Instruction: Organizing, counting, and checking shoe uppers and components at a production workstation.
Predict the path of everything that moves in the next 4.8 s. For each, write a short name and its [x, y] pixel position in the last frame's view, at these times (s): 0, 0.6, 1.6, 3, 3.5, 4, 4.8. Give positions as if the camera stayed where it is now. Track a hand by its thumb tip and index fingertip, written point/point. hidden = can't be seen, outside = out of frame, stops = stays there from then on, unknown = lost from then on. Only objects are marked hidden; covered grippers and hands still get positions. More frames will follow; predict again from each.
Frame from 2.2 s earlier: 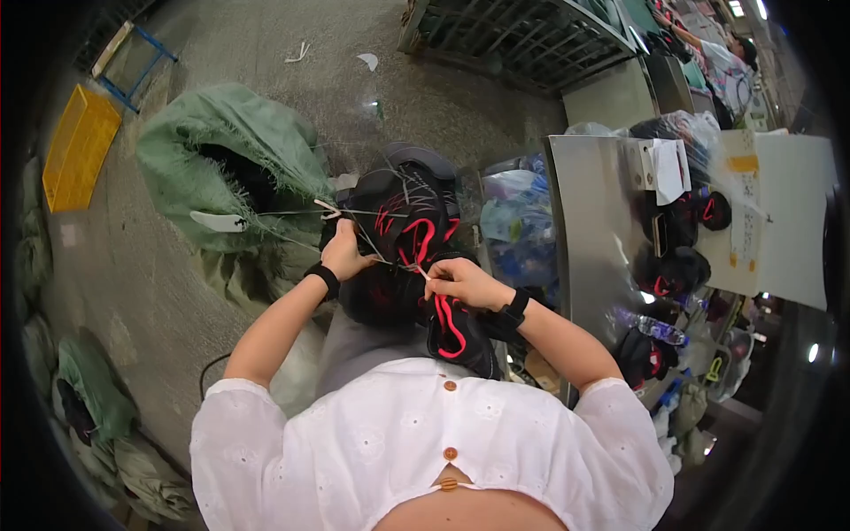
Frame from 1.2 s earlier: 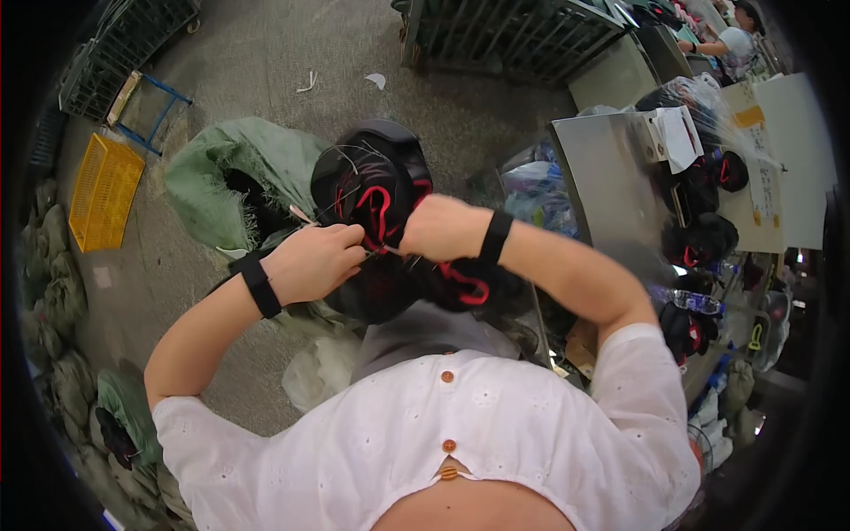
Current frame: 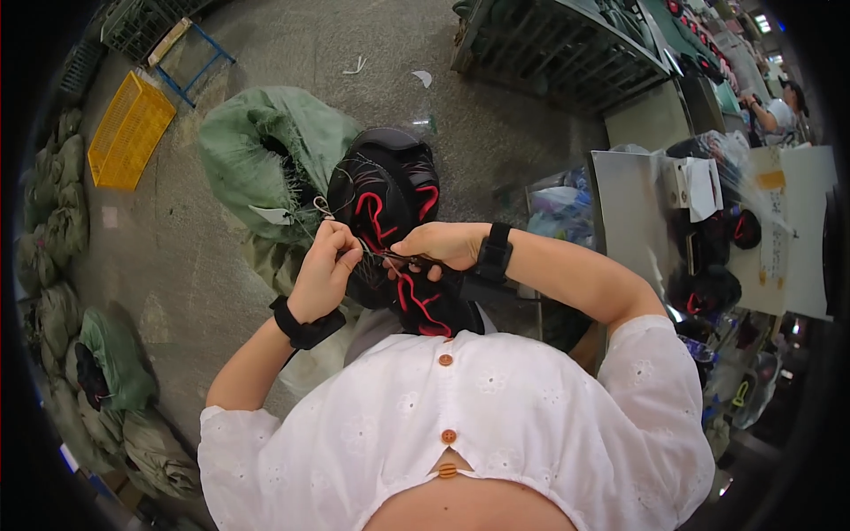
bundle of black and red shoe uppers: [392, 226] [390, 222] [626, 216] [739, 302] [680, 298] [681, 268] [648, 229]
pink tying strap: [323, 207] [317, 209] [505, 159] [735, 231] [704, 265] [700, 241] [700, 241]
small black thread snips: [402, 258] [399, 256] [722, 258] hidden hidden hidden hidden
white paper tag: [271, 215] [271, 215] [282, 196] hidden hidden hidden hidden
left hand: [357, 253]/[353, 253] [364, 240]/[362, 239] [317, 200]/[305, 182] [663, 221]/[658, 203] [703, 239]/[704, 228] [651, 241]/[672, 238] [565, 212]/[565, 208]
right hand: [391, 249]/[393, 269] [387, 252]/[391, 270] [740, 241]/[706, 265] [742, 370]/[744, 362] [637, 346]/[642, 353] [652, 322]/[660, 320] [647, 324]/[653, 316]

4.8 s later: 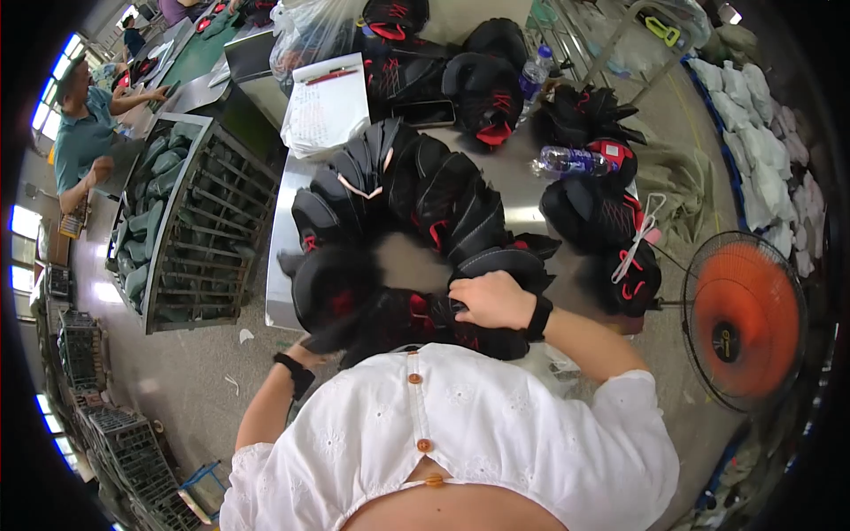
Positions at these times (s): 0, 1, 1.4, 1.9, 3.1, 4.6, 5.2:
bundle of black and red shoe uppers: [352, 252] [338, 250] [344, 247] [347, 251] [348, 208] [358, 238] [362, 245]
pink tying strap: [361, 189] [361, 189] [392, 190] [397, 198] [411, 204] [430, 206] [422, 167]
small black thread snips: hidden hidden hidden hidden hidden [436, 178] [515, 137]
left hand: [329, 354]/[330, 343] [333, 186]/[335, 153] [367, 195]/[358, 186] [385, 209]/[385, 199] [422, 257]/[422, 245] [422, 189]/[424, 184] [421, 168]/[419, 172]
right hand: [461, 313]/[458, 291] [398, 161]/[396, 156] [511, 191]/[517, 193] [439, 180]/[449, 178] [409, 190]/[412, 196] [427, 182]/[444, 181] [493, 139]/[487, 128]

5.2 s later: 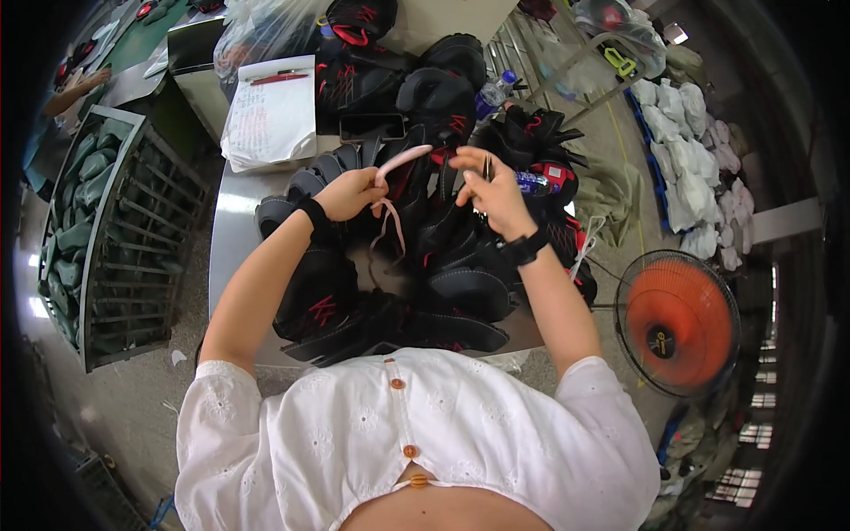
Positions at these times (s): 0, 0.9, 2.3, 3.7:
bundle of black and red shoe uppers: [319, 272] [313, 272] [306, 278] [291, 237]
stack of black and red shoe uppers: hidden hidden [450, 264] [487, 268]
pink tying strap: [388, 192] [515, 198] [307, 143] [364, 258]
left hand: [382, 191]/[380, 195] [386, 215]/[388, 204] [284, 79]/[285, 93] [422, 314]/[409, 317]
right hand: [466, 170]/[459, 158] [674, 218]/[666, 237] [436, 152]/[441, 134] [457, 311]/[459, 294]

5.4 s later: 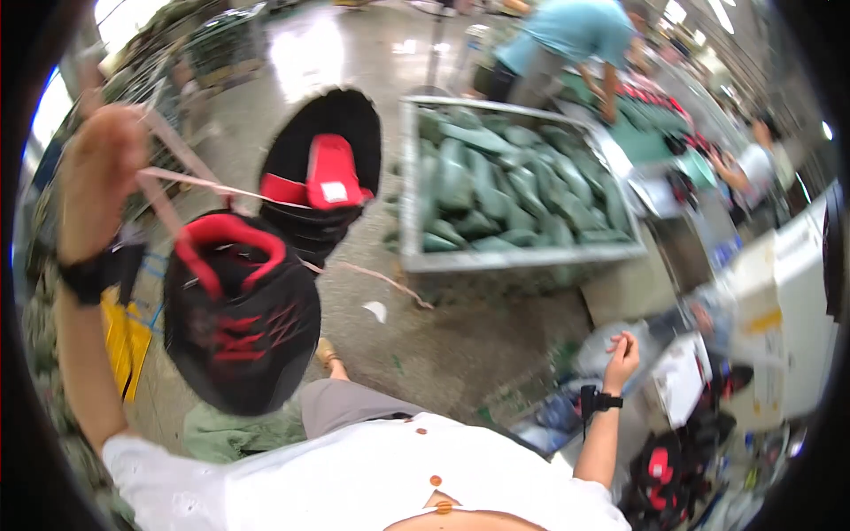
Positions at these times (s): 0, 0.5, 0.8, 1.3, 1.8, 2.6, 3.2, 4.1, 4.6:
bundle of black and red shoe uppers: [259, 279] [184, 103] [244, 32] [304, 1] outside outside [539, 11] outside hidden
pink tying strap: [179, 175] [201, 83] [241, 38] outside outside outside [540, 10] outside [350, 20]
left hand: [99, 128]/[125, 131] [204, 72]/[205, 88] [238, 36]/[236, 46] outside outside outside [534, 9]/[539, 11] outside outside/[354, 2]
right hand: [622, 338]/[619, 333] [381, 107]/[377, 111] [306, 59]/[305, 48] [307, 9]/[307, 13] outside outside [535, 11]/[534, 14] outside [335, 31]/[337, 30]

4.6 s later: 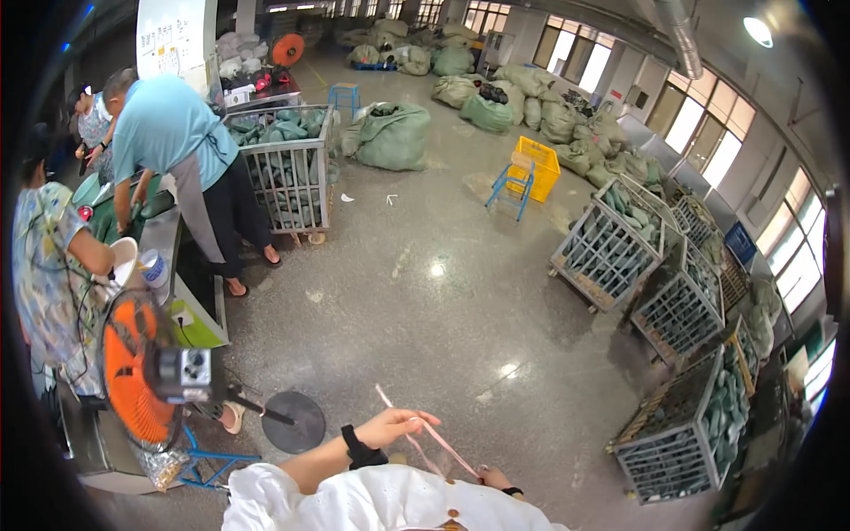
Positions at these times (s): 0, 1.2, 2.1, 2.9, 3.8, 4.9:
stack of black and red shoe uppers: hidden [264, 89] [264, 89] [268, 88] [276, 94] [214, 75]
pink tying strap: [438, 441] [401, 117] [332, 90] [256, 95] [271, 91] [205, 64]
left hand: [424, 422]/[437, 425] [389, 97]/[391, 99] [333, 93]/[333, 96] [257, 96]/[253, 88] [270, 90]/[271, 88] [210, 72]/[210, 70]
right hand: [479, 472]/[479, 478] [417, 129]/[414, 133] [336, 85]/[334, 87] [291, 82]/[291, 77] [291, 85]/[283, 86] [229, 77]/[219, 71]

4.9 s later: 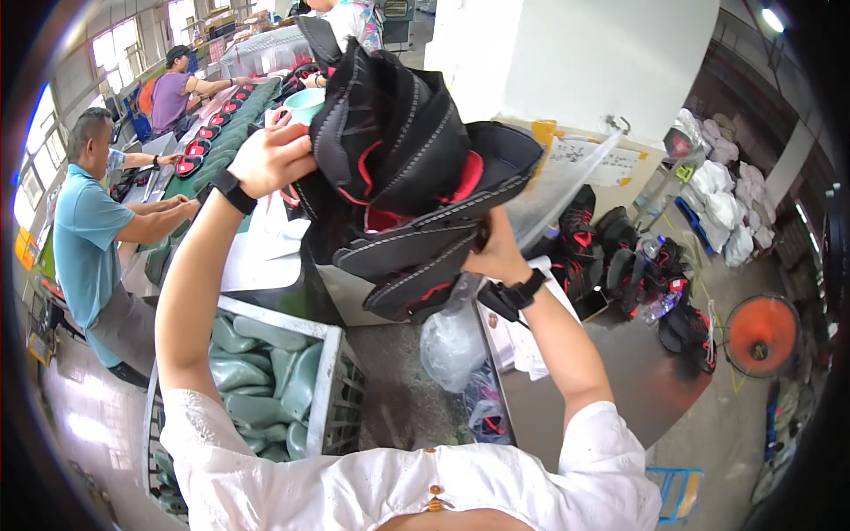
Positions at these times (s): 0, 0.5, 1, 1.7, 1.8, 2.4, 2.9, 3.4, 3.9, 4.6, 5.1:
stack of black and red shoe uppers: [405, 179] [356, 127] [378, 160] stops
pink tying strap: [276, 122] [292, 130] [373, 147] [462, 356] [465, 352] [475, 356] [482, 360] [481, 377] [481, 401] [485, 382] hidden
small black thread snips: hidden hidden [393, 171] [462, 331] [466, 325] [467, 277] [469, 341] [461, 343] [460, 374] [478, 359] [517, 396]
white handwritten notepad: [534, 325] [534, 325] [534, 325] [524, 320] [524, 322] [523, 322] [526, 319] [521, 321] [519, 341] [521, 328] [527, 322]
red pen: [525, 284] [525, 284] [525, 284] [525, 284] [525, 284] [590, 294] [572, 358] [565, 354] [566, 374] [564, 359] [565, 374]
left hand: [301, 170]/[311, 159] [307, 118]/[311, 115] [360, 144]/[369, 141] [450, 341]/[458, 341] [457, 338]/[464, 338] [483, 280]/[466, 272] [479, 328]/[472, 344] [478, 335]/[477, 332] [473, 359]/[475, 353] [485, 346]/[480, 333] [514, 386]/[521, 362]
right hand: [460, 255]/[471, 180] [381, 154]/[400, 113] [382, 164]/[372, 168] [539, 288]/[536, 285] [541, 290]/[538, 286] [567, 303]/[570, 303] [558, 366]/[563, 347] [554, 361]/[558, 344] [557, 380]/[559, 362] [546, 379]/[553, 346] [553, 368]/[555, 361]

